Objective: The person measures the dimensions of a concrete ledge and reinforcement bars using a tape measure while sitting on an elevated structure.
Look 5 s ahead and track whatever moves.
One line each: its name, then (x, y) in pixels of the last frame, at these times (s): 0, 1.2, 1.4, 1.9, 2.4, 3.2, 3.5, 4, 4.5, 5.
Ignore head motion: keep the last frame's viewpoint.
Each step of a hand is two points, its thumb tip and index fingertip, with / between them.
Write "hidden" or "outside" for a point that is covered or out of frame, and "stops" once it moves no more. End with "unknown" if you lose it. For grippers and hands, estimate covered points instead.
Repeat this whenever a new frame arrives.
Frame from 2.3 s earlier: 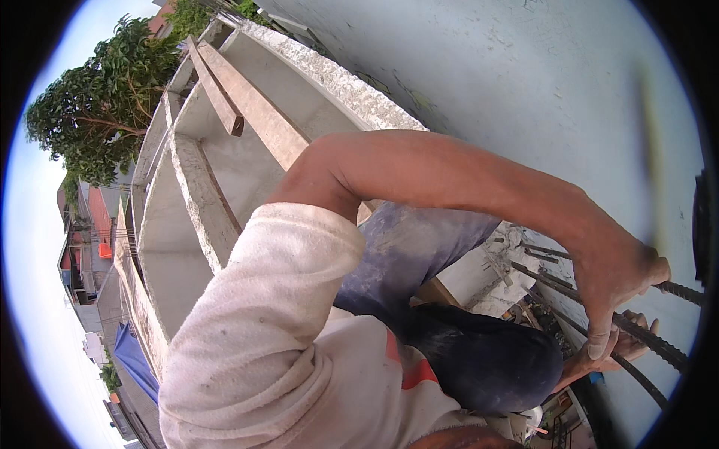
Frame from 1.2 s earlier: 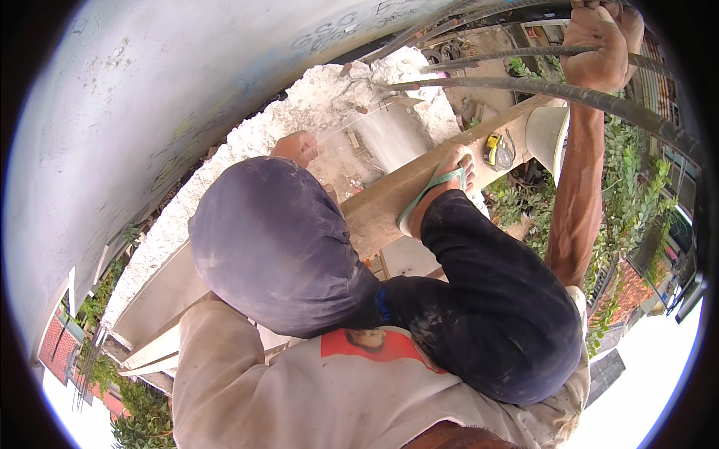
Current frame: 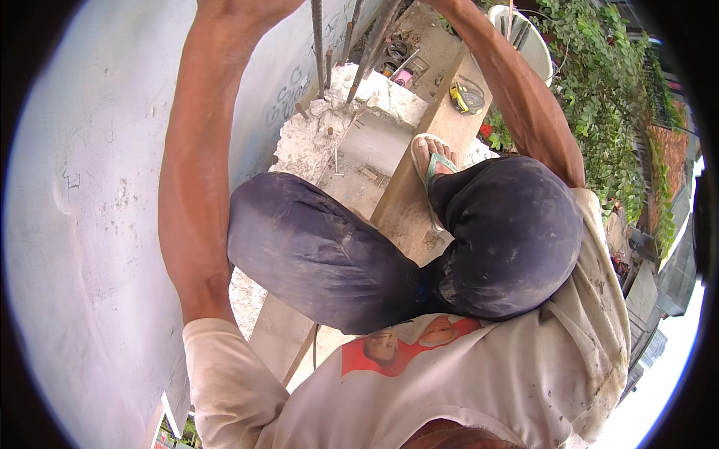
right hand: outside (434, 61)/(432, 37) (467, 97)/(467, 89) (456, 103)/(459, 83) (376, 110)/(370, 107) (375, 125)/(369, 116) (374, 122)/(367, 109) (372, 125)/(365, 112) (356, 133)/(354, 135) (360, 135)/(358, 138)

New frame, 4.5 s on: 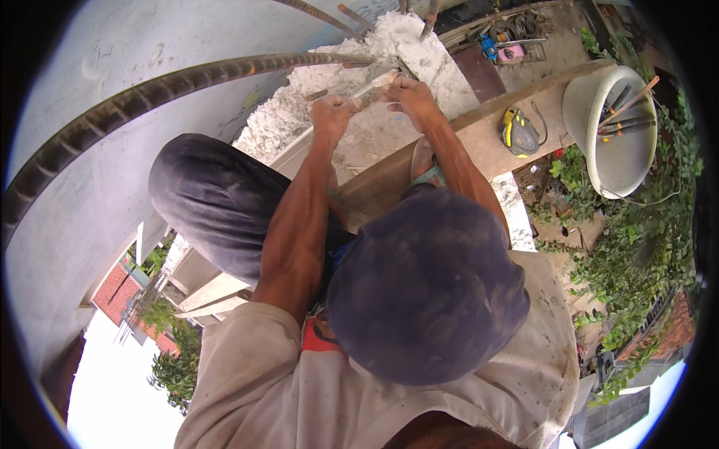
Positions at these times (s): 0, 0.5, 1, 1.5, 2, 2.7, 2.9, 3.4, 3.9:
yellow and black tape measure: (519, 132) (519, 132) (519, 132) (519, 132) (519, 132) (519, 132) (519, 132) (531, 124) (457, 126)
left hand: (358, 101)/(351, 109) (362, 102)/(354, 110) (363, 104)/(355, 109) (363, 102)/(355, 108) (362, 104)/(354, 112) (361, 100)/(353, 108) (360, 102)/(352, 110) (351, 105)/(338, 108) (455, 182)/(439, 98)
right hand: (383, 87)/(382, 87) (386, 91)/(384, 92) (394, 79)/(396, 67) (394, 80)/(393, 69) (397, 70)/(403, 76) (409, 80)/(397, 68) (403, 87)/(390, 67) (490, 132)/(504, 95) (453, 114)/(447, 109)

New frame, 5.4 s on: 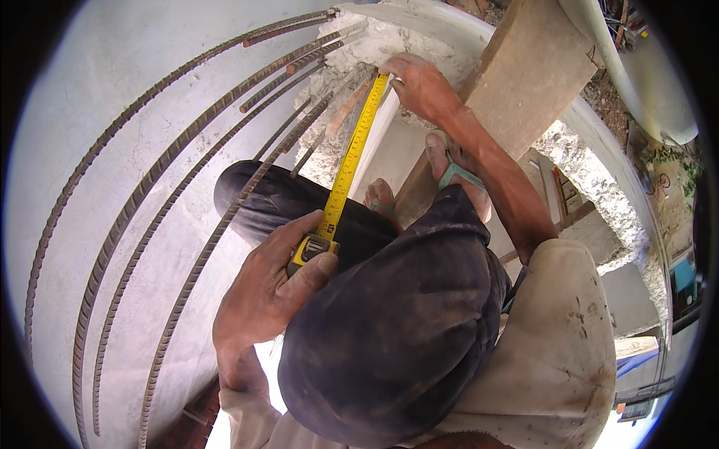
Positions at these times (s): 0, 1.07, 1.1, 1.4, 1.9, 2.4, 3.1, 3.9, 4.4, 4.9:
yellow and black tape measure: (313, 254) (323, 240) (324, 241) (322, 252) (316, 257) (309, 257) (312, 259) (397, 153) (493, 82) (534, 69)
left hand: (335, 258)/(313, 215) (344, 244)/(311, 206) (345, 244)/(313, 207) (336, 240)/(316, 210) (315, 222)/(317, 207) (299, 215)/(314, 202) (308, 232)/(316, 210) (426, 171)/(360, 108) (369, 220)/(352, 171) (217, 287)/(188, 233)
right hand: (394, 76)/(383, 68) (391, 75)/(385, 70) (391, 75)/(385, 69) (392, 74)/(385, 68) (392, 73)/(387, 69) (391, 70)/(386, 66) (393, 68)/(389, 65) (429, 111)/(417, 99) (482, 80)/(499, 56) (517, 70)/(541, 39)

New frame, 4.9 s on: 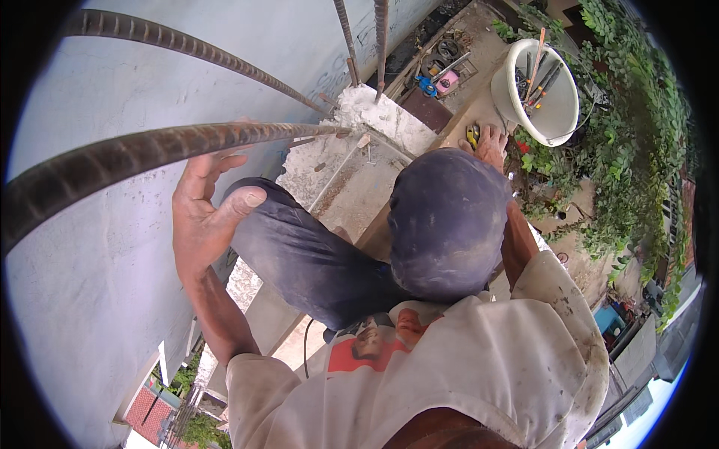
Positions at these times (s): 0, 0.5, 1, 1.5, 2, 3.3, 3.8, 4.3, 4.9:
left hand: (264, 200)/(242, 142) (268, 181)/(274, 174) (312, 223)/(304, 224) (309, 221)/(307, 227) stops
right hand: (461, 143)/(477, 123) (470, 133)/(485, 117) (396, 131)/(389, 125) (393, 134)/(389, 124) (387, 143)/(388, 140) (397, 128)/(401, 126) (384, 144)/(388, 145) (386, 133)/(387, 130) (407, 114)/(377, 123)

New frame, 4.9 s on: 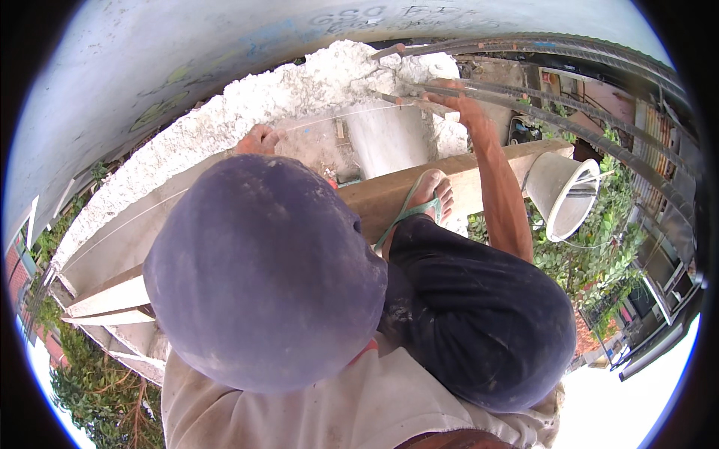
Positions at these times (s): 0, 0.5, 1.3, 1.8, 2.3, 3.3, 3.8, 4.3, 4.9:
right hand: (443, 108)/(416, 93) (437, 110)/(421, 92) (411, 108)/(410, 107) (403, 108)/(405, 108) (405, 106)/(402, 114) (407, 125)/(409, 122) (410, 104)/(406, 106) (418, 108)/(430, 104) (420, 108)/(419, 98)

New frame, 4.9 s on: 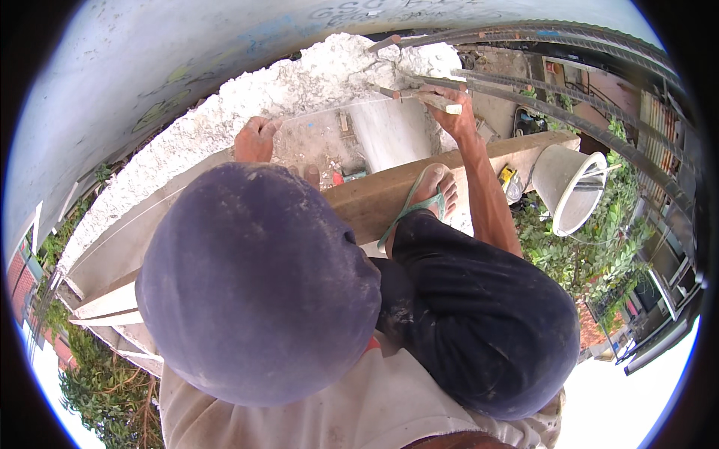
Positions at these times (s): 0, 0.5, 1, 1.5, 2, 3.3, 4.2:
right hand: (428, 101)/(426, 91) (419, 103)/(419, 88) (427, 103)/(424, 84) (429, 105)/(422, 88) (463, 115)/(468, 96) (486, 177)/(519, 167) (498, 174)/(491, 158)

